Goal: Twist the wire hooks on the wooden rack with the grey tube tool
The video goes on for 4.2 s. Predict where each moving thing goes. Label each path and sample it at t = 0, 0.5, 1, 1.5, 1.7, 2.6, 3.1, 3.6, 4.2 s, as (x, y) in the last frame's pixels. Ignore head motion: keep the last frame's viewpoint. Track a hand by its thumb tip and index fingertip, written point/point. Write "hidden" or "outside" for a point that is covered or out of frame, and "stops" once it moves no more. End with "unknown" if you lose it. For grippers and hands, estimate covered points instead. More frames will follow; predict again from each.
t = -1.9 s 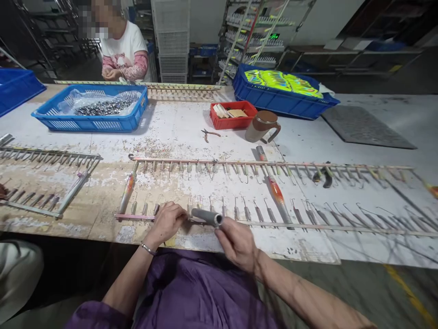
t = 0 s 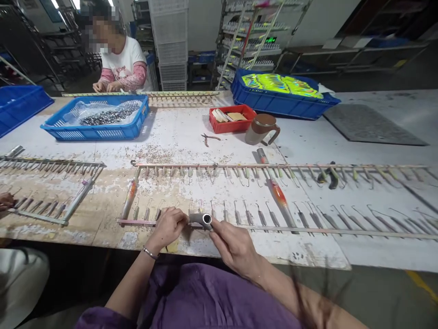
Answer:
grey T-shaped tube tool with white handle: (203, 220) (193, 227) (196, 225) (196, 221) (190, 226) (202, 220) (200, 223) (210, 218) (200, 228)
right hand: (211, 234)/(202, 215) (205, 237)/(195, 221) (206, 237)/(197, 219) (205, 235)/(196, 218) (206, 236)/(196, 220) (213, 236)/(205, 218) (214, 235)/(205, 218) (219, 235)/(213, 216) (218, 240)/(207, 224)

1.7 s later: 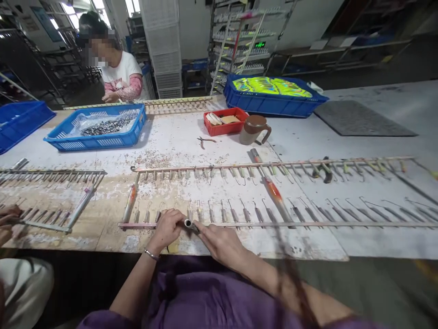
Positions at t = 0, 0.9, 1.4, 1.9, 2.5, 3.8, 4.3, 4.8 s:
grey T-shaped tube tool with white handle: (190, 225) (201, 219) (198, 222) (208, 216) (199, 227) (200, 220) (203, 223) (198, 221)
right hand: (205, 234)/(195, 220) (212, 234)/(203, 216) (213, 232)/(203, 216) (217, 232)/(210, 214) (217, 238)/(205, 223) (213, 232)/(203, 216) stops

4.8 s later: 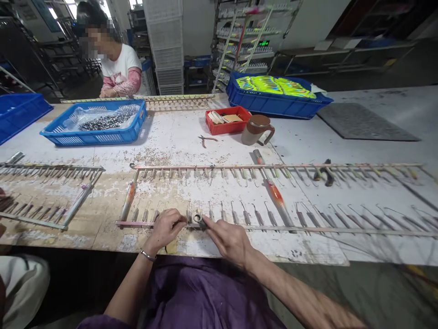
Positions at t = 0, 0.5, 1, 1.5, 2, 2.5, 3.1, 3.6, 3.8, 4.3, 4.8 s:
grey T-shaped tube tool with white handle: (197, 220) (208, 208) (220, 211) (201, 219) (209, 216) (203, 220) (229, 197) (226, 195) (224, 192) stops
left hand: (183, 220)/(184, 224) (184, 219)/(185, 223) (185, 218)/(187, 221) (184, 219)/(186, 223) (183, 220)/(186, 223) (183, 219)/(185, 223) (179, 214)/(181, 215) (177, 212)/(177, 209) (175, 204)/(174, 203) (186, 205)/(186, 211) (191, 206)/(192, 210)
right hand: (210, 232)/(201, 215) (217, 223)/(210, 208) (224, 226)/(221, 214) (214, 234)/(204, 219) (219, 234)/(210, 216) (214, 234)/(204, 219) (235, 208)/(231, 199) (232, 206)/(228, 198) (231, 203)/(226, 195) stops

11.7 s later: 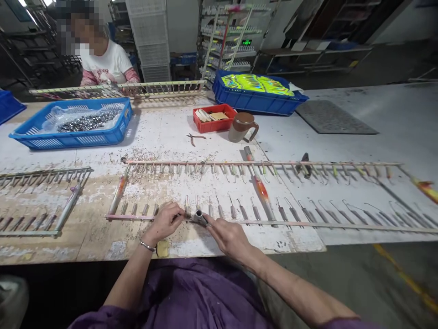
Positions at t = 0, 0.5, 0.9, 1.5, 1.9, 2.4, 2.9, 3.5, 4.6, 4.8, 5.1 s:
grey T-shaped tube tool with white handle: (198, 218) (214, 212) (199, 219) (210, 209) (209, 203) (212, 212) (197, 223) (205, 222) (208, 214) (206, 217) (202, 220)
right hand: (213, 228)/(204, 212) (218, 228)/(212, 210) (214, 227)/(204, 213) (215, 226)/(208, 208) (220, 219)/(215, 201) (220, 228)/(217, 211) (215, 233)/(204, 219) (217, 234)/(206, 218) (215, 230)/(206, 213) unknown

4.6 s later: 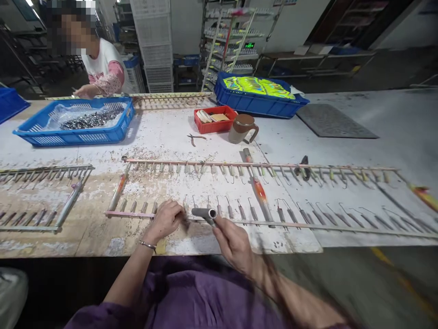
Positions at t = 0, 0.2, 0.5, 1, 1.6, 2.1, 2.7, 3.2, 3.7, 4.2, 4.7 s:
grey T-shaped tube tool with white handle: (206, 214) (203, 216) (199, 219) (210, 213) (223, 205) (222, 207) (220, 209) (220, 208) (222, 208) (217, 217) (226, 223)
left hand: (181, 214)/(183, 218) (181, 213)/(183, 218) (181, 213)/(183, 218) (175, 206)/(177, 205) (183, 208)/(182, 212) unknown

